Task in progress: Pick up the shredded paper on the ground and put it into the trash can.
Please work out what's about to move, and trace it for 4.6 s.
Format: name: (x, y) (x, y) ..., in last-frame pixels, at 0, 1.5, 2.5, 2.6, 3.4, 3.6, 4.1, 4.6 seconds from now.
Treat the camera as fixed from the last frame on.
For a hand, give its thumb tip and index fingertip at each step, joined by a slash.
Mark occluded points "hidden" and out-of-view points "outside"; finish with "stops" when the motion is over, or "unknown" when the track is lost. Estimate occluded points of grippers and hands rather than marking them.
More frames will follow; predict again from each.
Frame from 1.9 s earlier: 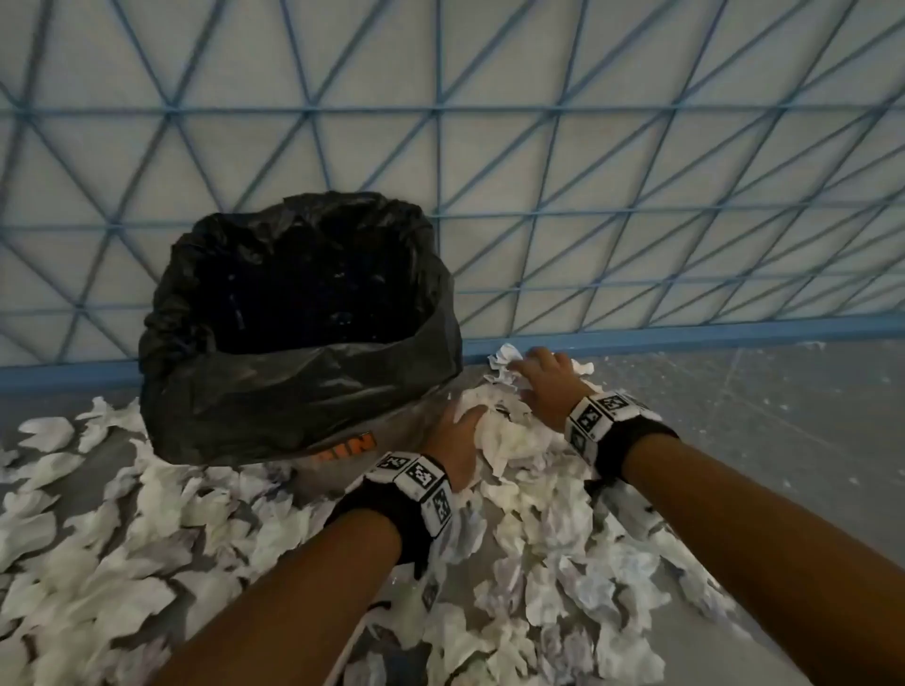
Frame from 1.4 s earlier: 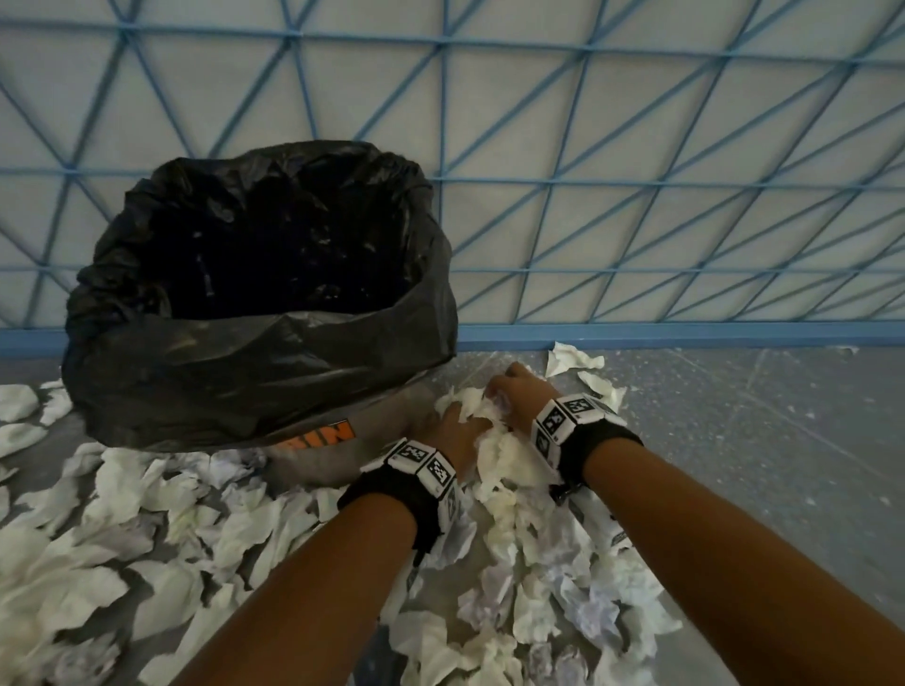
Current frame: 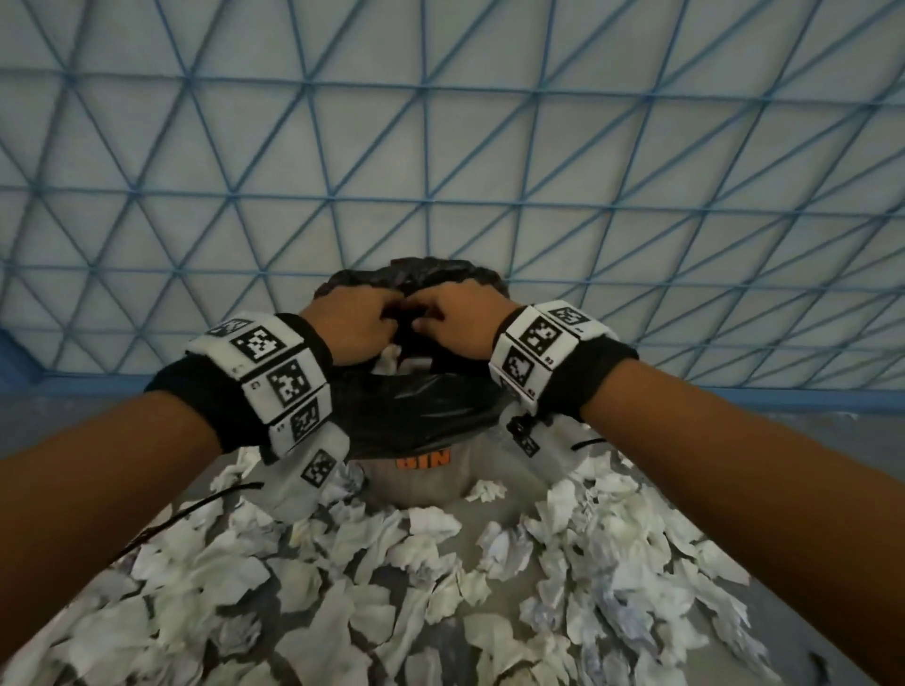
bunch of crumpled white paper: hidden (549, 492) (467, 279) (427, 267) hidden hidden hidden hidden
bunch of crumpled white paper: hidden (585, 481) (554, 263) (504, 247) hidden hidden hidden hidden
bunch of crumpled white paper: hidden hidden (505, 567) (505, 567) (505, 567) (505, 567) (467, 524) (490, 523)
small crumpled paper wad: (485, 491) (485, 491) (485, 491) (485, 491) (485, 491) (485, 491) (480, 499) (532, 474)
left hand: (395, 315)/(410, 294) (545, 484)/(550, 492) (468, 245)/(458, 229) (419, 245)/(408, 232) (463, 391)/(494, 376) (502, 540)/(525, 520) (454, 547)/(456, 527) (486, 515)/(497, 484)
right hand: (416, 317)/(401, 305) (577, 492)/(582, 470) (554, 242)/(559, 223) (506, 221)/(511, 205) (496, 295)/(488, 294) (582, 372)/(585, 360) (482, 547)/(469, 504) (516, 482)/(521, 439)

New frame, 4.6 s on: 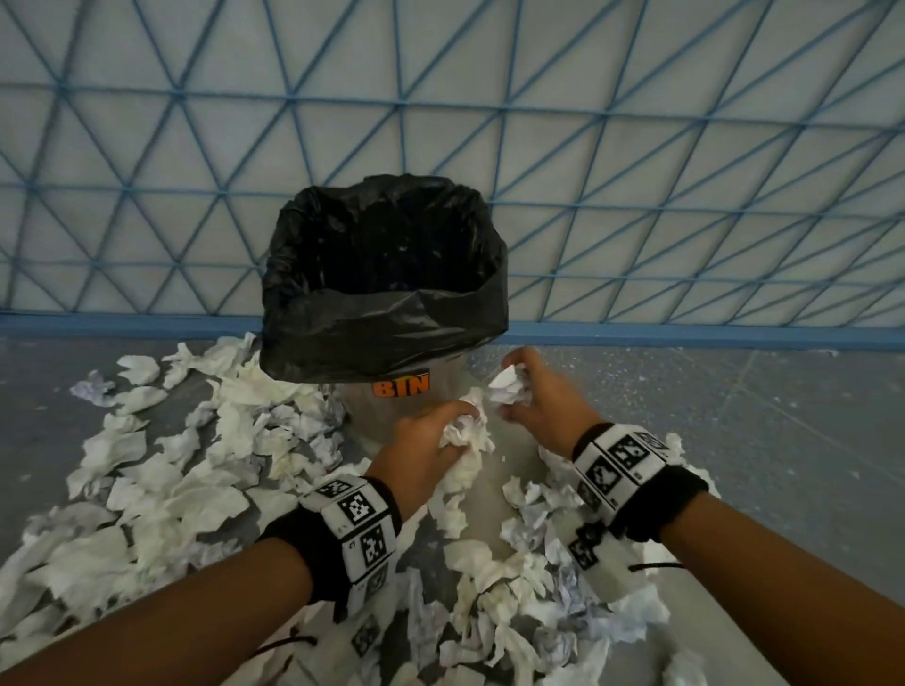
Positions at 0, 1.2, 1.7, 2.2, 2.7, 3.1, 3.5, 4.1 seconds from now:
bunch of crumpled white paper: hidden (582, 469) (582, 469) (597, 455) (593, 395) (471, 174) (371, 250) (370, 244)
bunch of crumpled white paper: (650, 464) (650, 464) (650, 464) (638, 461) (654, 389) (561, 134) (380, 197) (413, 202)
left hand: (465, 439)/(476, 409) (389, 241)/(383, 185) (600, 425)/(622, 408) (585, 488)/(596, 466) (604, 371)/(596, 368) (489, 140)/(475, 90) (366, 243)/(356, 224) (362, 275)/(366, 207)
right hand: (496, 407)/(502, 365) (438, 234)/(418, 205) (647, 400)/(643, 375) (618, 482)/(625, 449) (646, 375)/(650, 369) (538, 135)/(553, 134) (370, 215)/(397, 206) (417, 240)/(412, 158)

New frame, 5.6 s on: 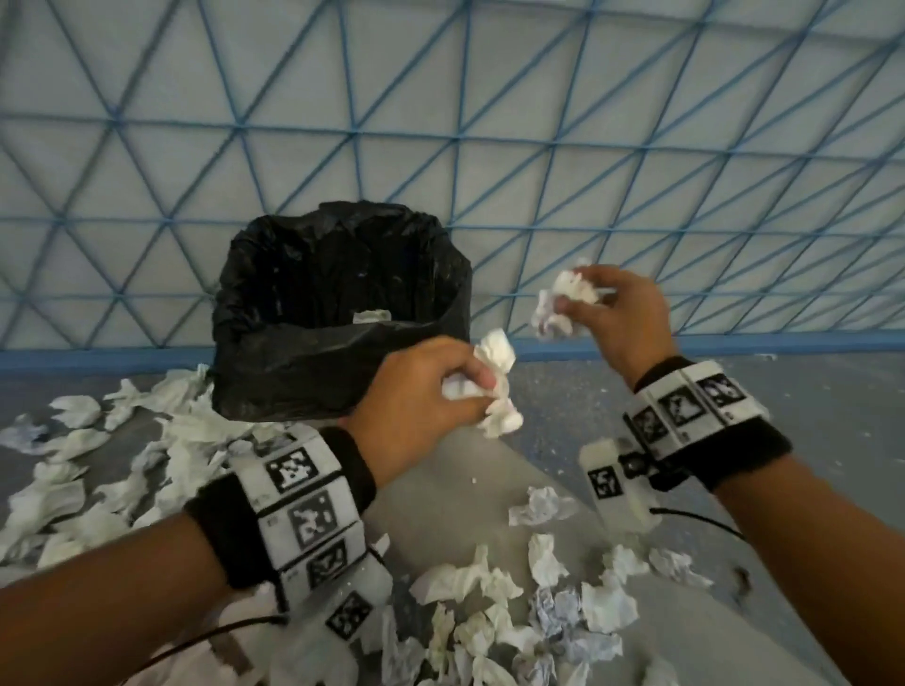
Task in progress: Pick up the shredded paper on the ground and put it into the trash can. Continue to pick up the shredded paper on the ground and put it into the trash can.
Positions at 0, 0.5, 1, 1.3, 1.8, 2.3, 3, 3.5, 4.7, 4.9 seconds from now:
bunch of crumpled white paper: (488, 382) (338, 273) hidden hidden hidden hidden hidden hidden hidden hidden
small crumpled paper wad: (561, 304) (366, 260) hidden hidden hidden hidden hidden hidden hidden hidden
bunch of crumpled white paper: (543, 530) (543, 530) (543, 530) (543, 530) (564, 551) (539, 471) hidden hidden hidden hidden
small crumpled paper wad: (615, 587) (615, 587) (615, 587) (615, 587) (597, 578) (608, 459) hidden hidden hidden hidden
bunch of crumpled white paper: hidden hidden hidden hidden hidden hidden (494, 612) (494, 612) (517, 633) (499, 560)
left hand: (493, 401)/(492, 384) (344, 290)/(343, 280) (495, 399)/(520, 399) (576, 547)/(584, 483) (573, 614)/(580, 545) (551, 509)/(556, 485) (354, 279)/(360, 212) (512, 550)/(542, 499) (505, 614)/(515, 591) (497, 558)/(498, 530)
right hand: (552, 298)/(565, 274) (353, 265)/(356, 237) (528, 341)/(512, 321) (617, 490)/(622, 464) (573, 609)/(578, 541) (603, 470)/(591, 439) (357, 278)/(362, 199) (501, 393)/(485, 355) (535, 634)/(527, 599) (519, 567)/(512, 535)

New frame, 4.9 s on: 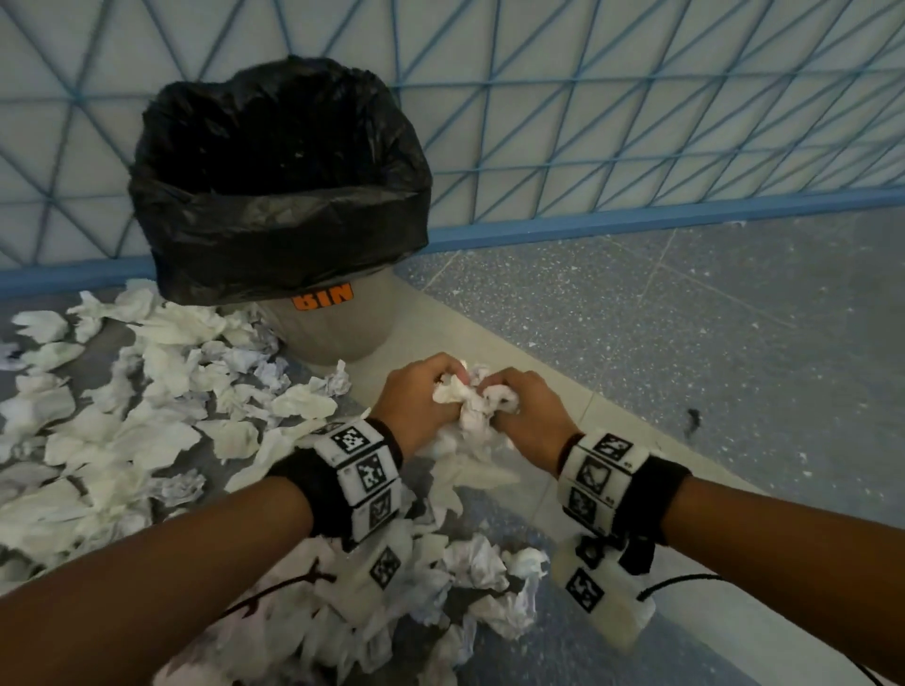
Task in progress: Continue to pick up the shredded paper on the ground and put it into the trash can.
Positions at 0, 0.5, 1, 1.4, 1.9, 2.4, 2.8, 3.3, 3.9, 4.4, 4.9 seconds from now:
bunch of crumpled white paper: (471, 410) (278, 22) (306, 169) hidden hidden hidden hidden hidden hidden hidden hidden
bunch of crumpled white paper: hidden (410, 493) (410, 493) (410, 493) (410, 493) (414, 475) (245, 159) (261, 185) hidden hidden hidden
bunch of crumpled white paper: hidden hidden hidden (451, 598) (451, 598) (449, 513) (296, 100) (298, 163) hidden hidden hidden
bunch of crumpled white paper: hidden hidden hidden hidden hidden hidden (257, 452) (257, 452) (257, 452) (261, 450) (157, 111)
small crumpled paper wad: hidden hidden hidden hidden hidden hidden hidden (344, 454) (344, 454) (351, 446) (284, 46)
left hand: (467, 406)/(468, 384) (281, 6)/outside (269, 154)/(267, 92) (238, 175)/(290, 142) (426, 534)/(450, 468) (416, 472)/(424, 447) (262, 135)/(246, 73) (242, 105)/(241, 54) (315, 464)/(328, 376) (298, 427)/(300, 409) (174, 57)/(142, 32)
right hand: (489, 414)/(482, 390) (296, 21)/outside (310, 137)/(315, 75) (401, 132)/(385, 107) (493, 659)/(432, 560) (457, 509)/(443, 467) (343, 149)/(356, 60) (302, 94)/(283, 73) (324, 481)/(342, 419) (344, 456)/(345, 431) (256, 76)/(271, 30)

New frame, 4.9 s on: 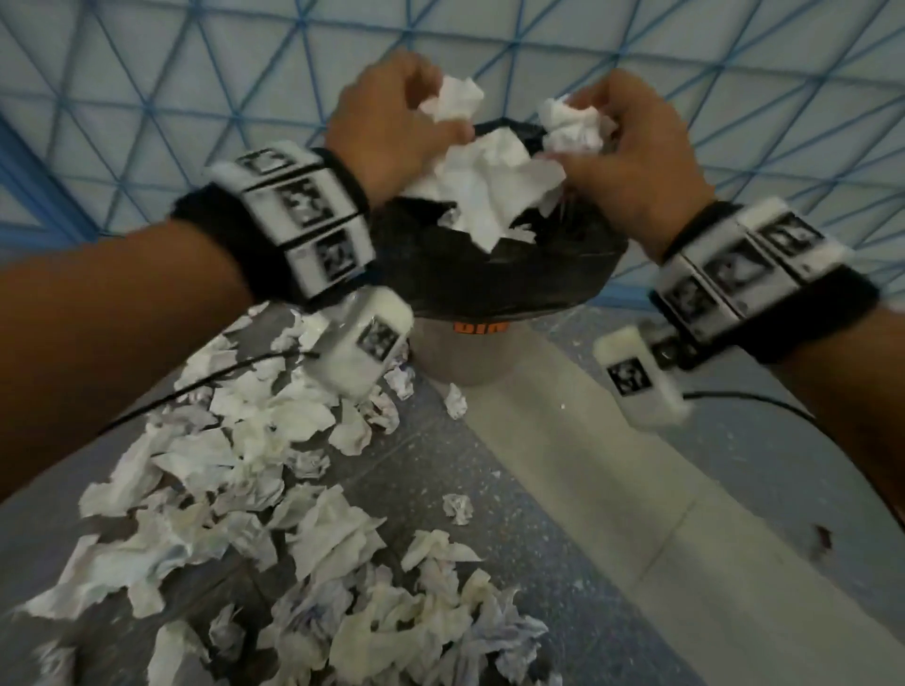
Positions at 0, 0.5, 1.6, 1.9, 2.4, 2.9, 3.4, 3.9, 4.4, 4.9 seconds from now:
bunch of crumpled white paper: (478, 167) (484, 217) hidden hidden hidden hidden hidden hidden hidden hidden
bunch of crumpled white paper: (452, 601) (452, 601) (475, 566) (478, 333) (488, 159) (502, 202) (472, 217) stops
bunch of crumpled white paper: hidden hidden hidden (347, 602) (347, 602) (347, 602) (347, 602) (347, 602) (364, 568) (367, 466)
small crumpled paper wad: hidden hidden hidden (445, 521) (445, 521) (445, 521) (445, 521) (445, 521) (439, 538) (442, 435)
left hand: (475, 123)/(458, 102) (502, 180)/(497, 142) (456, 566)/(466, 522) (484, 346)/(480, 290) (499, 164)/(470, 104) (497, 243)/(485, 243) (467, 213)/(485, 220) (392, 549)/(418, 499) (370, 553)/(386, 535) (392, 442)/(395, 433)
right hand: (537, 146)/(555, 112) (535, 196)/(537, 134) (494, 609)/(488, 542) (497, 335)/(527, 263) (491, 172)/(526, 148) (505, 218)/(503, 221) (516, 195)/(499, 199) (462, 563)/(442, 489) (454, 552)/(435, 526) (438, 465)/(426, 435)

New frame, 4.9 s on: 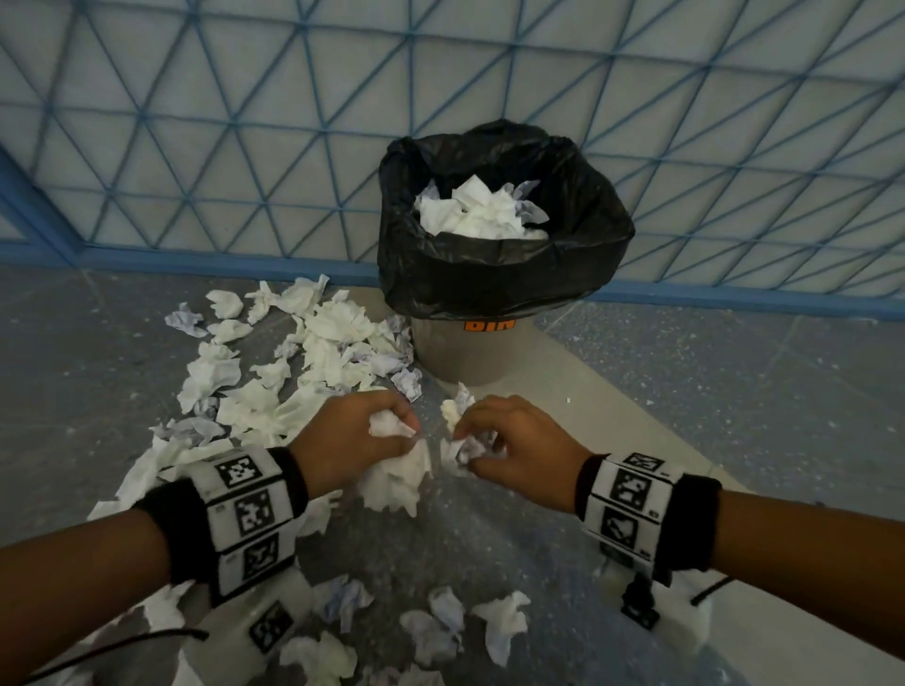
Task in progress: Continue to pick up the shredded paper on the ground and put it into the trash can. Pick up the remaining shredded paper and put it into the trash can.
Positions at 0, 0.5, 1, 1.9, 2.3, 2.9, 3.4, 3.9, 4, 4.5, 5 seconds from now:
bunch of crumpled white paper: (393, 464) (494, 172) (498, 198) (478, 203) (478, 203) (478, 203) hidden hidden hidden hidden hidden
small crumpled paper wad: (461, 431) (536, 170) hidden hidden hidden hidden hidden hidden hidden hidden hidden
bunch of crumpled white paper: hidden (384, 405) (384, 405) (384, 405) (374, 426) (384, 154) (461, 192) (460, 210) stops
small crumpled paper wad: hidden (419, 503) (419, 503) (419, 503) (407, 520) (517, 141) (511, 187) hidden hidden hidden hidden
bunch of crumpled white paper: hidden hidden (424, 622) (424, 622) (424, 622) (424, 622) (424, 622) (424, 622) (424, 622) (389, 672) (402, 508)
left hand: (414, 440)/(418, 430) (490, 129)/(488, 117) (496, 187)/(486, 210) (393, 440)/(420, 384) (377, 438)/(398, 417) (409, 180)/(437, 113) (518, 191)/(482, 181) (500, 169)/(508, 129) (491, 183)/(504, 161) outside/(382, 597) (394, 507)/(413, 486)
right hand: (462, 460)/(448, 431) (527, 168)/(545, 145) (531, 197)/(505, 189) (415, 457)/(427, 415) (415, 517)/(400, 498) (484, 177)/(528, 115) (519, 204)/(521, 208) (543, 213)/(527, 211) (524, 309)/(512, 305) outside/(401, 643) (413, 500)/(393, 472)

